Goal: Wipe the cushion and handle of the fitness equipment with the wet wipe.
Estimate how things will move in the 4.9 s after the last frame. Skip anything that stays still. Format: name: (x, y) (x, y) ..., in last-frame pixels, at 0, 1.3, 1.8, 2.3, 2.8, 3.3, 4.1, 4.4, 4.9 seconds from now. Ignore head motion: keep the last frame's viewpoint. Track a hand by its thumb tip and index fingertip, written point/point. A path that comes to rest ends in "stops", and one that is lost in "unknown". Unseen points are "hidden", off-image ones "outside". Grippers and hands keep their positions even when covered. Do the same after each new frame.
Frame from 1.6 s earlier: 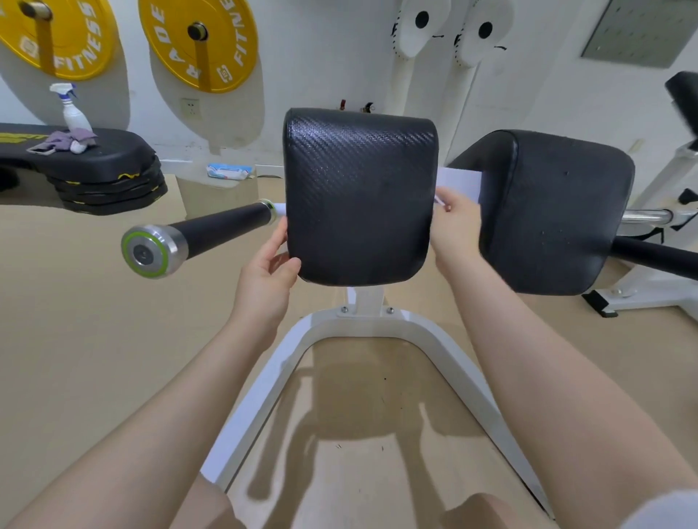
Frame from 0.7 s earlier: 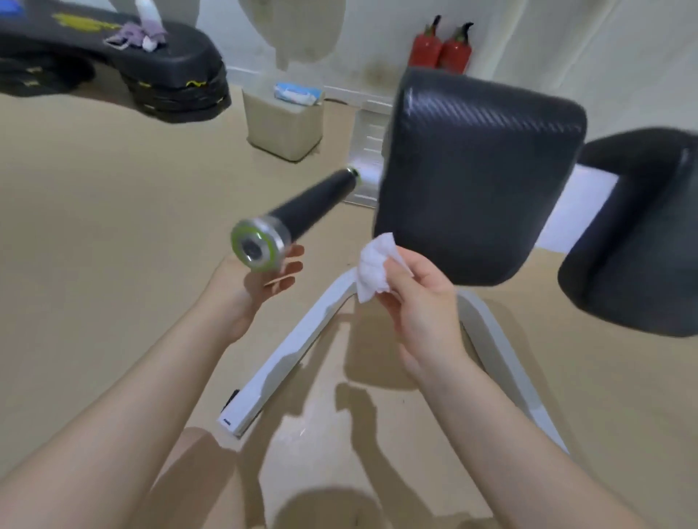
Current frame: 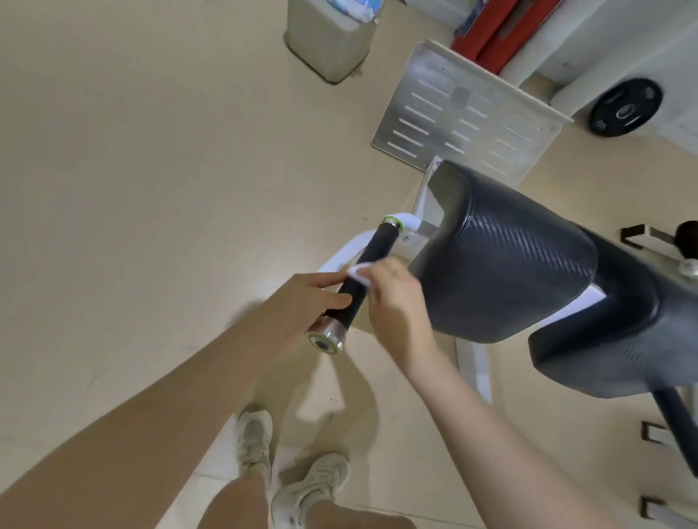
white wet wipe: (359, 273) hidden (389, 291) (395, 272) (362, 315) (449, 358) (691, 478) outside outside
left hand: (348, 300)/(361, 271) (307, 221)/(316, 243) (348, 264)/(363, 256) (341, 263)/(363, 258) (340, 260)/(361, 261) (336, 276)/(356, 271) (686, 463)/outside outside outside
right hand: (367, 275)/(354, 274) (377, 225)/(369, 226) (392, 285)/(380, 288) (402, 277)/(403, 262) (369, 324)/(364, 307) (328, 325)/(324, 306) (695, 458)/outside outside outside

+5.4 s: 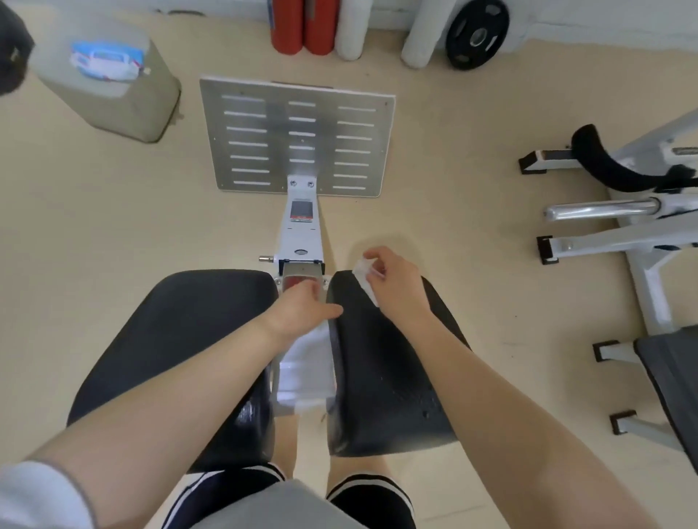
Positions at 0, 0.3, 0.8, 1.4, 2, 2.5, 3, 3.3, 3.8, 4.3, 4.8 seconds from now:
white wet wipe: (365, 275) (327, 271) (418, 274) (408, 274) (353, 301) (342, 323) (365, 286) (370, 360) (377, 315) (392, 284) (399, 323)
left hand: (341, 307)/(333, 303) (352, 311)/(347, 303) (349, 309)/(348, 297) (351, 336)/(353, 309) (348, 336)/(346, 318) (330, 326)/(345, 318) (329, 327)/(342, 317) (330, 324)/(343, 317) (337, 328)/(349, 315) (347, 334)/(351, 316) (349, 332)/(344, 315)
right hand: (374, 267)/(364, 255) (333, 270)/(332, 277) (428, 272)/(420, 278) (416, 269)/(411, 275) (353, 296)/(354, 300) (339, 317)/(346, 326) (362, 282)/(367, 288) (371, 362)/(367, 370) (375, 312)/(378, 319) (386, 279)/(399, 289) (396, 325)/(407, 340)

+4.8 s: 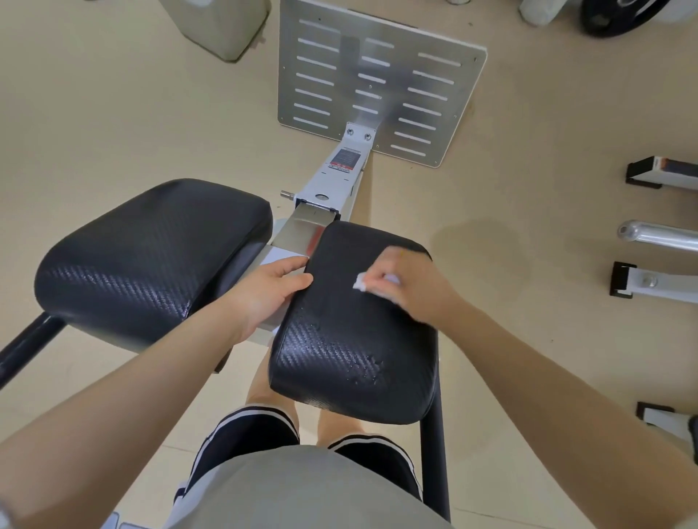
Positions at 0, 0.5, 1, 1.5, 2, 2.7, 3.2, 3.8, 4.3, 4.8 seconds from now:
white wet wipe: (362, 282) (375, 320) (391, 284) (407, 277) (412, 356) (412, 341) (372, 366) (377, 344) (307, 384) (275, 385)
left hand: (311, 276)/(318, 260) (317, 280)/(319, 254) (316, 284)/(322, 266) (306, 273)/(315, 266) (290, 300)/(311, 290) (260, 312)/(291, 303) (276, 343)/(301, 321) (278, 359)/(289, 310) (250, 401)/(271, 368) (242, 423)/(279, 377)
right hand: (358, 284)/(365, 302) (377, 330)/(374, 341) (388, 288)/(387, 296) (407, 273)/(406, 278) (420, 360)/(404, 360) (423, 340)/(428, 344) (371, 384)/(365, 368) (382, 355)/(380, 337) (310, 399)/(313, 382) (270, 400)/(268, 390)

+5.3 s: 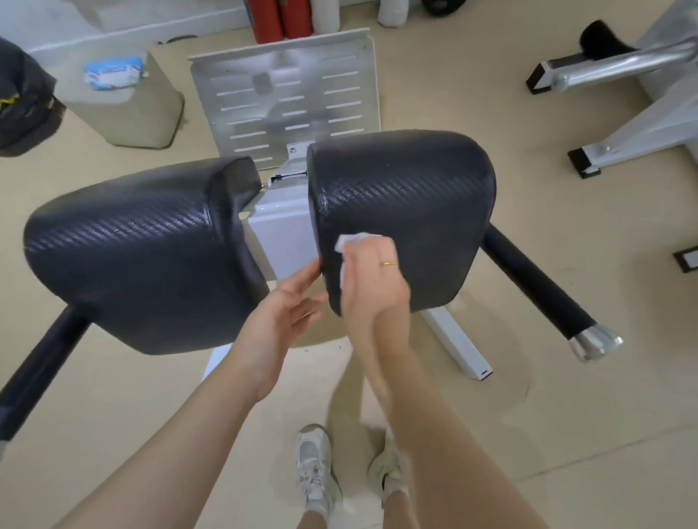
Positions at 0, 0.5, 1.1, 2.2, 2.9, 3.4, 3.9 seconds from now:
white wet wipe: (349, 245) (436, 256) (454, 261) (430, 301) (404, 352) (418, 361) (300, 234)
left hand: (302, 297)/(328, 259) (307, 311)/(328, 256) (316, 328)/(330, 257) (323, 329)/(330, 256) (384, 322)/(396, 302) (390, 342)/(411, 319) (250, 224)/(245, 186)
right hand: (353, 248)/(339, 259) (446, 256)/(434, 261) (458, 269)/(449, 265) (427, 309)/(419, 304) (405, 334)/(413, 311) (446, 337)/(403, 327) (364, 206)/(328, 193)

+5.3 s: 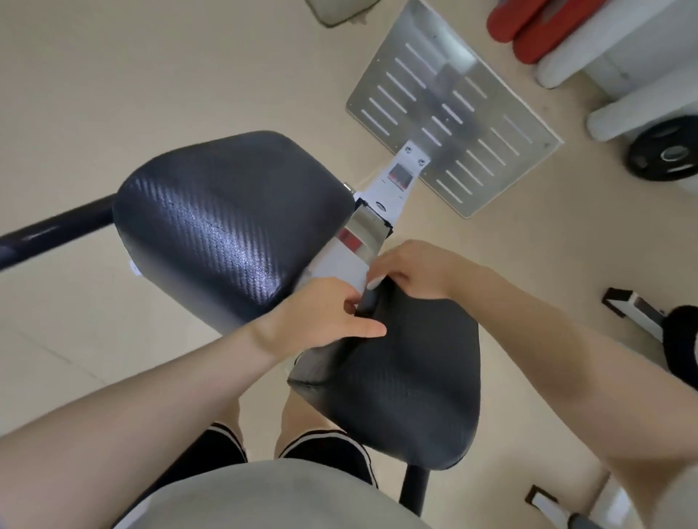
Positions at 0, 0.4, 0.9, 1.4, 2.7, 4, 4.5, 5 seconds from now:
white wet wipe: (374, 281) (366, 290) (378, 271) (448, 274) (484, 360) (471, 463) (426, 462) (348, 436)
left hand: (386, 324)/(351, 319) (387, 326)/(357, 330) (388, 288)/(374, 284) (408, 268)/(415, 257) (427, 280)/(418, 252) (346, 374)/(373, 349) (329, 380)/(326, 364) (305, 390)/(323, 362)
right hand: (398, 269)/(364, 277) (371, 285)/(371, 299) (389, 262)/(373, 271) (439, 268)/(441, 286) (480, 364)/(478, 350) (466, 456)/(440, 460) (422, 466)/(428, 447) (336, 435)/(340, 427)

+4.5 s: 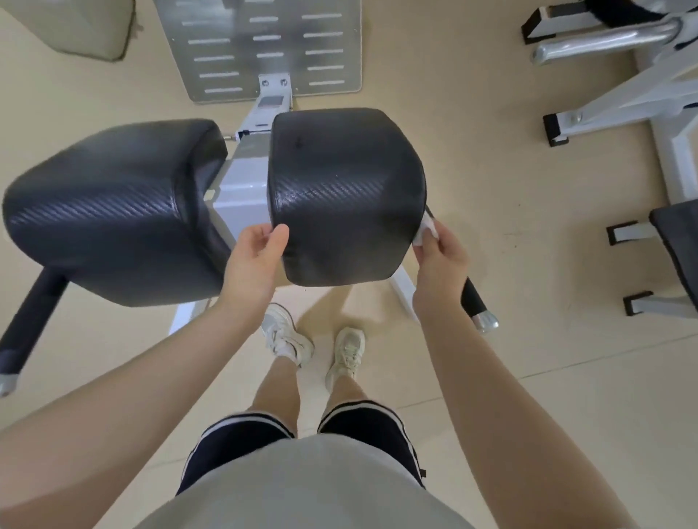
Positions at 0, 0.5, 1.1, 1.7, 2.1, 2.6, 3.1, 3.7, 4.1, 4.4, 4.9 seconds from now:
white wet wipe: (425, 228) (379, 284) (274, 278) (261, 339) (263, 359) (486, 232) (453, 245) (415, 224) (476, 298) (408, 224) (463, 227)
left hand: (283, 226)/(280, 226) (286, 258)/(287, 234) (215, 280)/(251, 272) (169, 329)/(192, 329) (260, 350)/(262, 340) (428, 279)/(433, 277) (452, 288)/(443, 263) (432, 286)/(432, 272) (430, 292)/(437, 281) (416, 302)/(422, 289) (467, 293)/(447, 264)
right hand: (425, 234)/(417, 218) (371, 291)/(366, 283) (284, 281)/(264, 289) (277, 337)/(256, 334) (278, 335)/(253, 337) (490, 228)/(481, 227) (470, 252)/(449, 251) (429, 217)/(415, 223) (498, 304)/(465, 321) (411, 225)/(403, 227) (466, 222)/(458, 215)

